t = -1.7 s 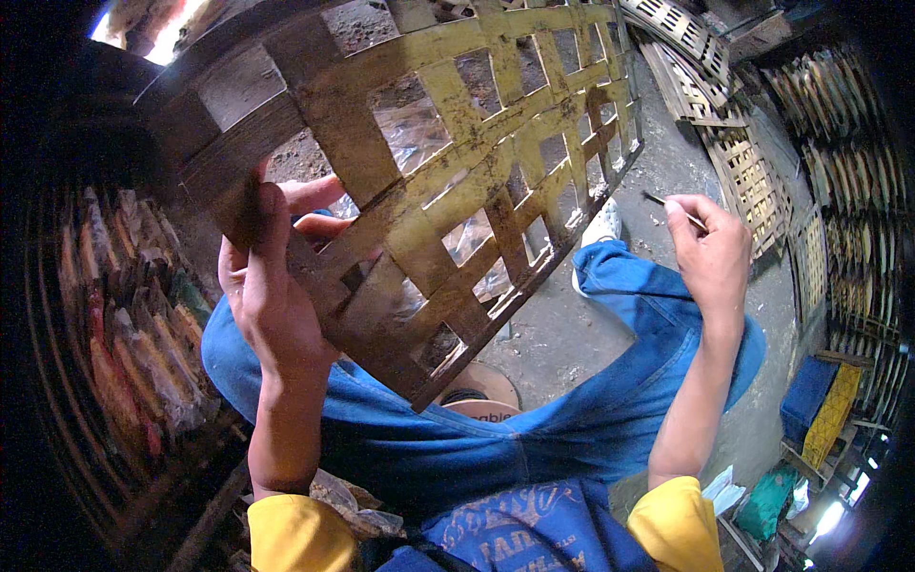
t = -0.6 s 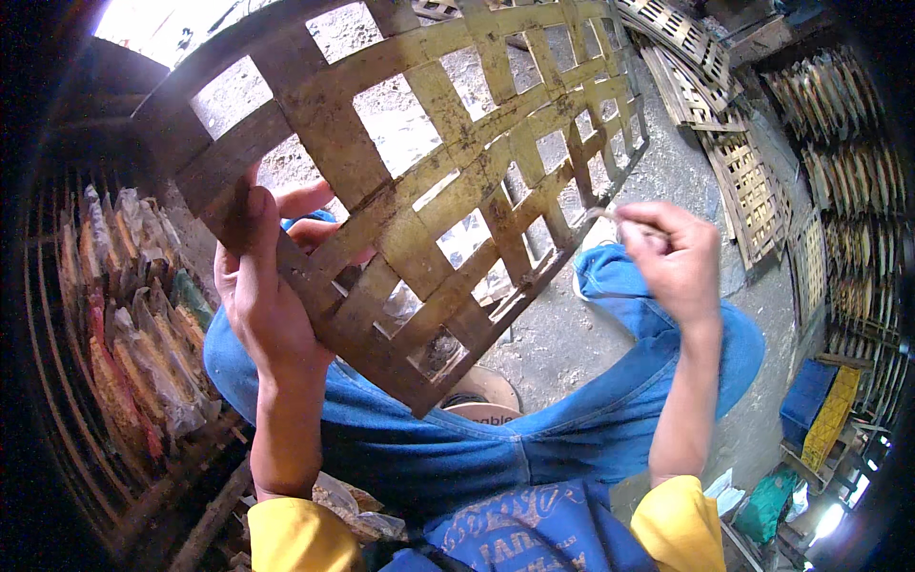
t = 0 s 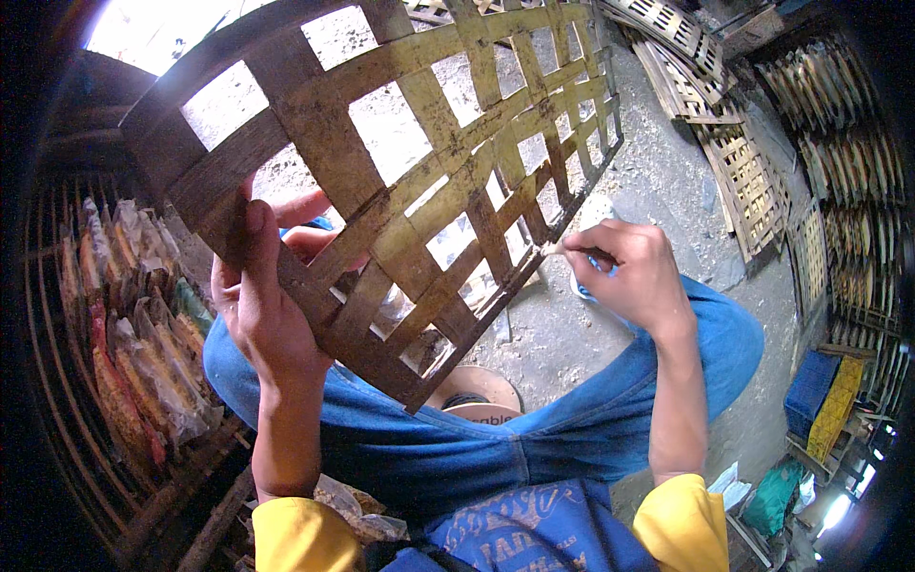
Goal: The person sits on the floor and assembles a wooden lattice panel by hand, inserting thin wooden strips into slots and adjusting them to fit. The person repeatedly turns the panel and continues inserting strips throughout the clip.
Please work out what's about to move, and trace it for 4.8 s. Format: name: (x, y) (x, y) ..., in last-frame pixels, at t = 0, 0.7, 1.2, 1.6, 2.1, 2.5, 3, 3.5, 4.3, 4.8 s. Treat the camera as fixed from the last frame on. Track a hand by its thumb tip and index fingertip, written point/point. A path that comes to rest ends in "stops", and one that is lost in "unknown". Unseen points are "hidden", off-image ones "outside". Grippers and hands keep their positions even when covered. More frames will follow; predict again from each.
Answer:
woven bamboo lattice panel: (446, 160) (481, 156) (490, 192) (476, 163) (571, 154) (714, 141) (708, 175) (531, 173) (519, 226) (519, 222)
small thin wooden strip: (569, 250) (700, 189) (856, 258) (812, 243) (739, 226) (872, 204) hidden (759, 49) (579, 161) (596, 140)
left hand: (252, 213)/(258, 167) (223, 213)/(237, 175) (157, 311)/(182, 265) (282, 424)/(290, 381) (449, 464)/(436, 412) (530, 457)/(557, 428) (149, 202)/(102, 163) (272, 122)/(307, 141) (387, 195)/(397, 199) (400, 192)/(411, 195)
right hand: (572, 259)/(570, 247) (709, 181)/(702, 181) (845, 271)/(859, 244) (802, 276)/(784, 270) (708, 224)/(708, 216) (848, 203)/(852, 203) unknown

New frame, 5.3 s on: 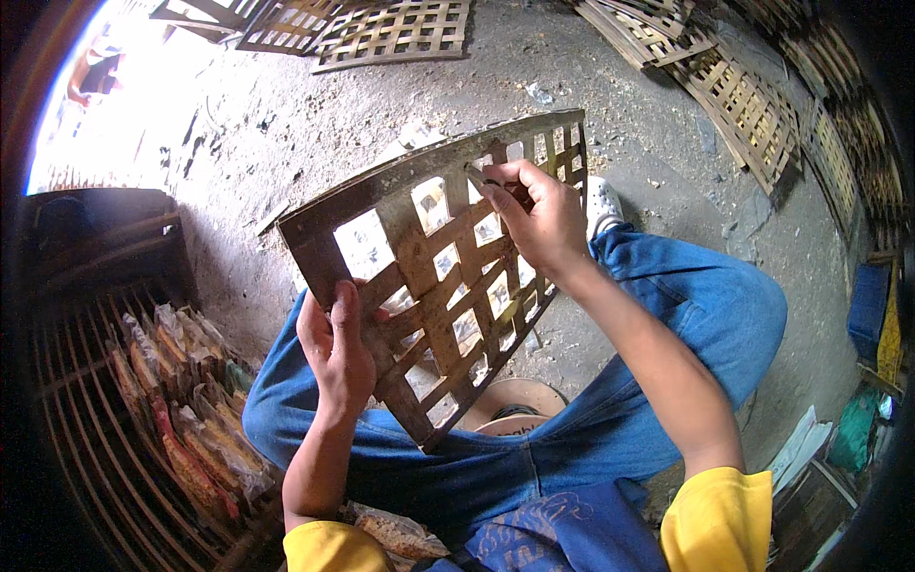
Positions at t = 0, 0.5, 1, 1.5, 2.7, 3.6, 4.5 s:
small thin wooden strip: (483, 180) (491, 177) (490, 176) (498, 166) (622, 119) hidden hidden
left hand: (340, 289)/(357, 281) (344, 297)/(358, 284) (351, 297)/(360, 287) (350, 290)/(361, 282) (339, 270)/(352, 269) stops
right hand: (484, 187)/(493, 176) (486, 183)/(491, 174) (485, 181)/(490, 179) (499, 170)/(501, 165) (617, 128)/(623, 105) (688, 113)/(664, 117) (730, 107)/(717, 106)

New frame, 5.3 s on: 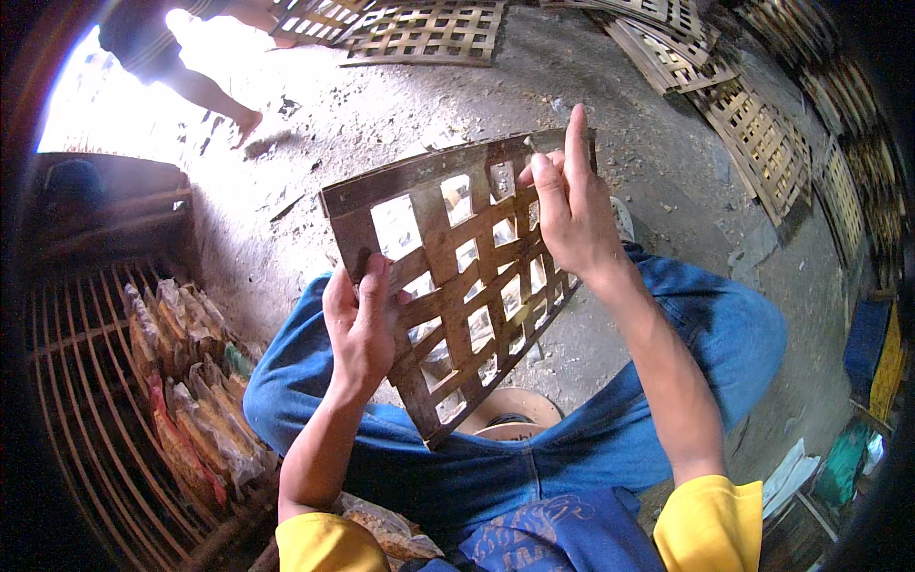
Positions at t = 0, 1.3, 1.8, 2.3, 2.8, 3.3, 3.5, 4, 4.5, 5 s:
small thin wooden strip: (533, 149) (448, 209) (504, 201) (533, 186) (540, 157) (633, 139) (638, 143) (650, 151) (594, 151) (537, 156)
left hand: (375, 264)/(388, 262) (405, 270)/(413, 257) (398, 273)/(409, 268) (394, 271)/(403, 268) (385, 264)/(398, 264) (380, 260)/(391, 265) (381, 257)/(390, 264) (381, 262)/(391, 262) (383, 263)/(391, 265) (384, 269)/(392, 269)
right hand: (539, 160)/(567, 111) (457, 220)/(468, 211) (488, 193)/(499, 195) (519, 178)/(526, 177) (543, 169)/(546, 157) (624, 144)/(627, 115) (642, 137)/(635, 122) (669, 138)/(640, 136) (640, 142)/(620, 149) (541, 164)/(537, 154)

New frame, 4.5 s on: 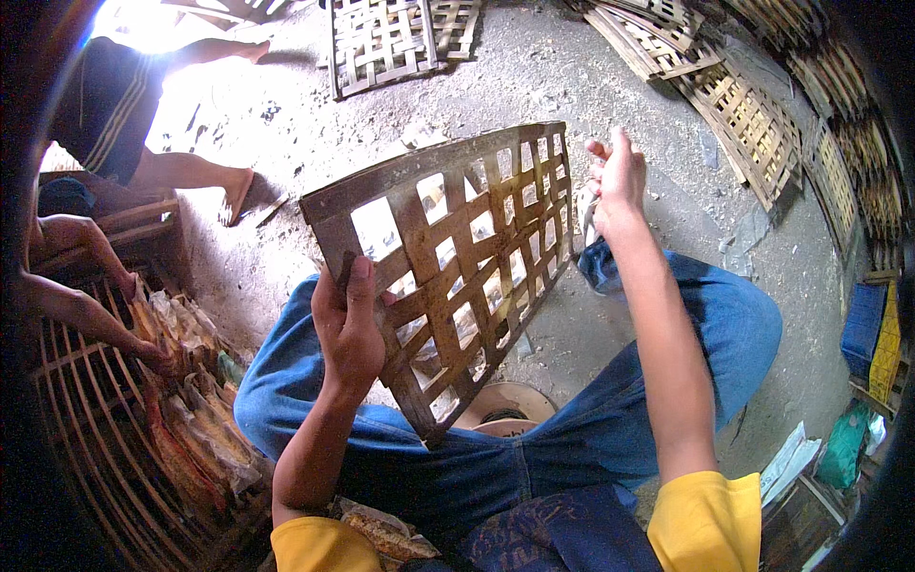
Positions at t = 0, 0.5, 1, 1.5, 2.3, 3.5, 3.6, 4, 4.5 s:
small thin wooden strip: (575, 141) (516, 148) (485, 177) (538, 147) (507, 162) (536, 156) (534, 162) (540, 155) (560, 138)
left hand: (360, 265)/(369, 267) (361, 272)/(370, 271) (363, 271)/(373, 267) (367, 271)/(377, 266) (362, 270)/(372, 273) (360, 276)/(373, 273) (363, 277)/(374, 274) (369, 284)/(380, 282) (362, 276)/(374, 278)
right hand: (623, 130)/(603, 137) (520, 156)/(517, 146) (483, 185)/(491, 174) (527, 157)/(534, 155) (506, 167)/(513, 165) (530, 160)/(539, 165) (527, 162)/(537, 167) (536, 157)/(544, 162) (560, 148)/(567, 144)

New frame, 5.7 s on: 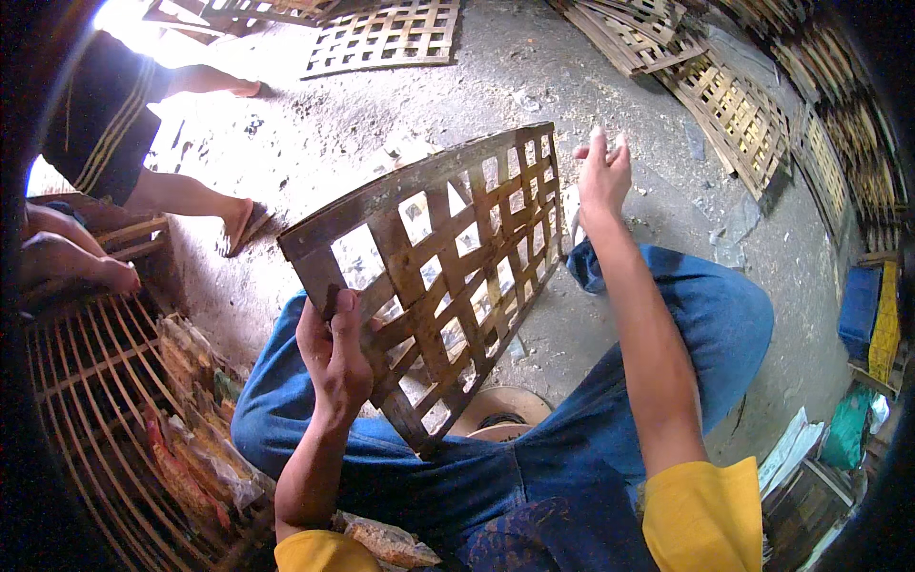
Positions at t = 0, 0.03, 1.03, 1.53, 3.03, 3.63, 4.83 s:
small thin wooden strip: (600, 140) (603, 150) (527, 158) (543, 155) hidden (443, 194) hidden
left hand: (342, 295)/(354, 295) (342, 297)/(353, 297) (297, 308)/(306, 297) (299, 306)/(308, 297) (370, 278)/(374, 276) (356, 274)/(366, 283) (366, 274)/(373, 265)
right hand: (597, 136)/(599, 134) (592, 142)/(592, 140) (535, 158)/(537, 159) (546, 159)/(546, 159) (608, 90)/(607, 88) (461, 219)/(431, 150) (475, 218)/(464, 149)

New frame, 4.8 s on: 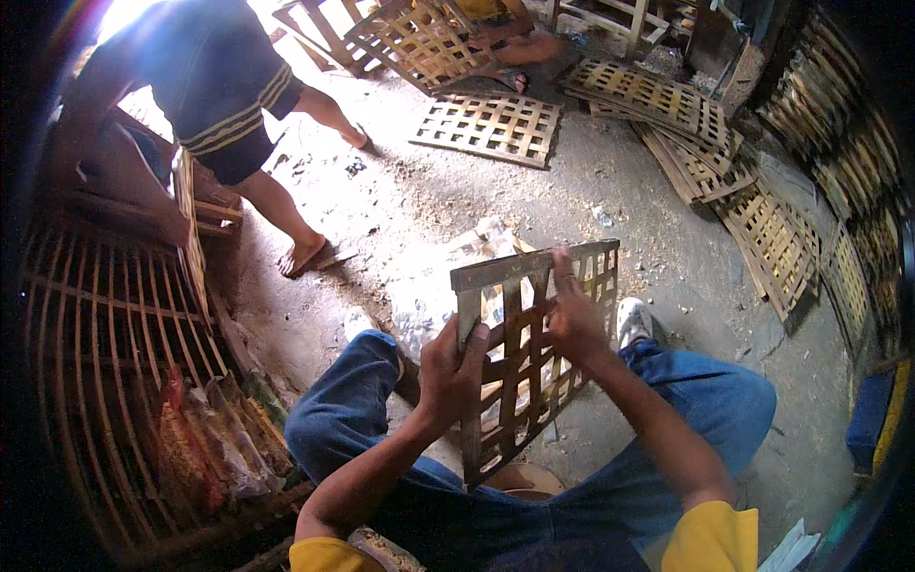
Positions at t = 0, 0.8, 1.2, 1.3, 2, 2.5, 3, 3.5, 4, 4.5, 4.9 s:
woven bamboo lattice panel: (538, 350) (535, 345) (515, 343) (507, 343) (516, 330) (512, 333) (514, 333) (482, 315) (494, 290) (583, 267) (549, 281)
small thin wooden strip: hidden hidden (578, 275) (559, 301) (510, 414) (574, 355) (643, 280) hidden hidden hidden hidden
left hand: (480, 328)/(481, 324) (469, 327)/(473, 336) (454, 297)/(458, 298) (447, 294)/(450, 295) (454, 291)/(455, 294) (459, 294)/(460, 297) (449, 296)/(453, 301) (360, 279)/(372, 289) (356, 289)/(380, 294) (424, 296)/(406, 272) (481, 326)/(481, 319)
right hand: (556, 310)/(562, 253) (555, 292)/(539, 247) (573, 278)/(571, 277) (556, 308)/(558, 301) (520, 429)/(505, 420) (529, 413)/(522, 409) (641, 282)/(650, 280) (617, 309)/(607, 273) (574, 333)/(551, 318) (650, 232)/(658, 204) (613, 235)/(618, 202)

